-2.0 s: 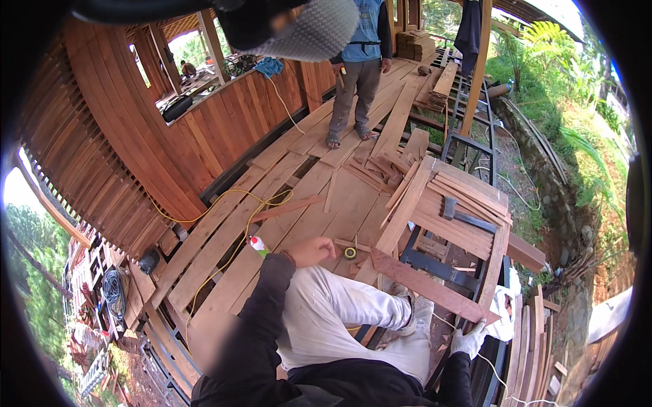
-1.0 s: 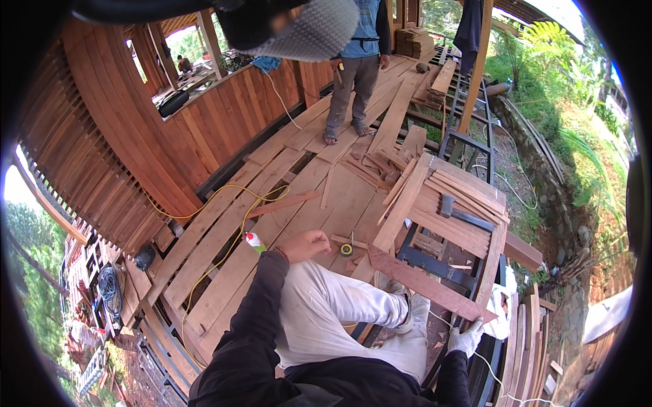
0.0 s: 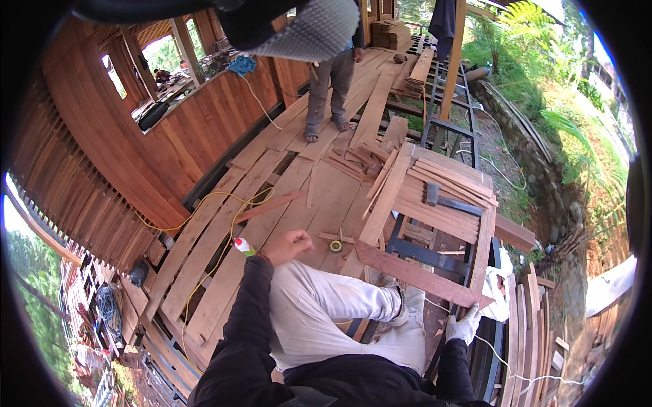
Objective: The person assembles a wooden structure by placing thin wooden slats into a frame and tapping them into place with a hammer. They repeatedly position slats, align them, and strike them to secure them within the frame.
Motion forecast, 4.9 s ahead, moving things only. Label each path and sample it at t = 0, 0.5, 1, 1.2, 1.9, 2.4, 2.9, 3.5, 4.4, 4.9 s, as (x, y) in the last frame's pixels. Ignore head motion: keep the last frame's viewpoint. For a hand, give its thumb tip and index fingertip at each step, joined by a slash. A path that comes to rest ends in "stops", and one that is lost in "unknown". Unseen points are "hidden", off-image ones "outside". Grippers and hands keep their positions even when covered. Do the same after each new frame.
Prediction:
thin wooden slat: (446, 186) (446, 186) (446, 186) (446, 186) (446, 186) (446, 186) (441, 185) (437, 254) (422, 239) (426, 233)
left hand: (309, 242)/(309, 246) (299, 239)/(301, 243) (297, 258)/(297, 252) (319, 265)/(318, 259) (408, 266)/(400, 267) (410, 269)/(402, 270) (409, 273)/(401, 274) (404, 270)/(400, 266) (391, 222)/(390, 224) (394, 218)/(393, 219)
right hand: (453, 320)/(479, 304) (450, 318)/(476, 303) (447, 315)/(471, 304) (448, 315)/(471, 304) (459, 319)/(483, 307) (466, 203)/(470, 192) (474, 196)/(473, 190) (454, 292)/(464, 279) (449, 252)/(448, 240) (451, 244)/(450, 232)

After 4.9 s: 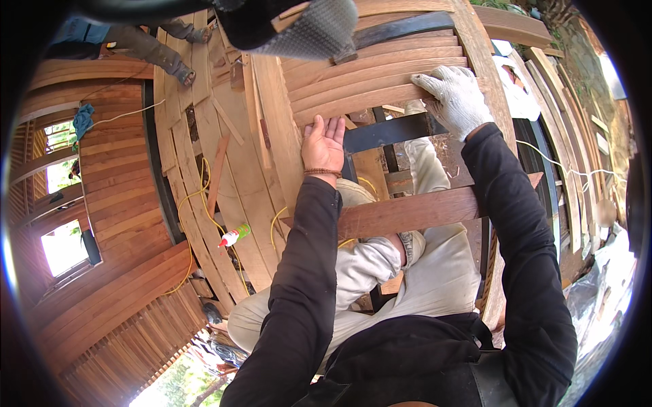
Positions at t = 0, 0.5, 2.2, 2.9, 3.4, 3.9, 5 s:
hatchet-style hammer with dark handle: (385, 32) (385, 32) (509, 141) (512, 127) (515, 131) (513, 134) (513, 140)
thin wooden slat: (379, 97) (383, 100) (394, 90) (395, 87) (392, 89) (384, 91) (380, 98)
left hand: (315, 114)/(318, 111) (311, 119)/(316, 115) (328, 120)/(331, 96) (327, 117)/(330, 95) (324, 116)/(328, 96) (307, 111)/(299, 89) (417, 101)/(421, 82)
right hand: (429, 98)/(416, 78) (424, 101)/(413, 83) (496, 148)/(499, 132) (500, 132)/(501, 121) (503, 136)/(507, 124) (502, 141)/(507, 119) (504, 148)/(506, 124)

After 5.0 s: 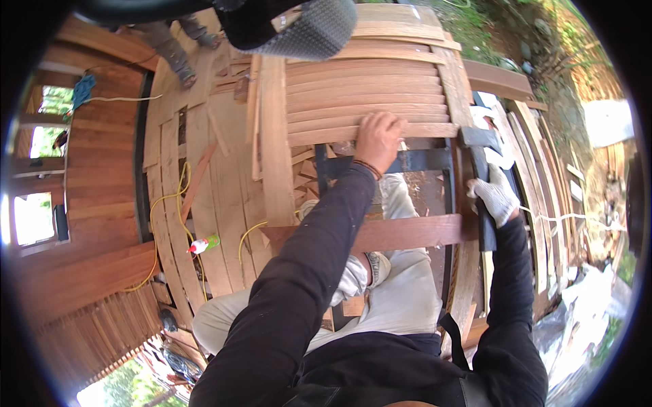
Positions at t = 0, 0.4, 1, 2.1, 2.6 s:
hatchet-style hammer with dark handle: (481, 178) (486, 174) (370, 95) (401, 123) (401, 123)
thin wooden slat: (369, 131) (378, 131) (384, 135) stops
left hand: (400, 140)/(406, 123) (391, 145)/(397, 121) (235, 303)/(226, 288) (328, 317)/(329, 294) (322, 322)/(324, 303)
right hand: (472, 187)/(477, 166) (468, 179)/(479, 158) (383, 102)/(375, 87) (393, 287)/(391, 271) (446, 366)/(465, 354)

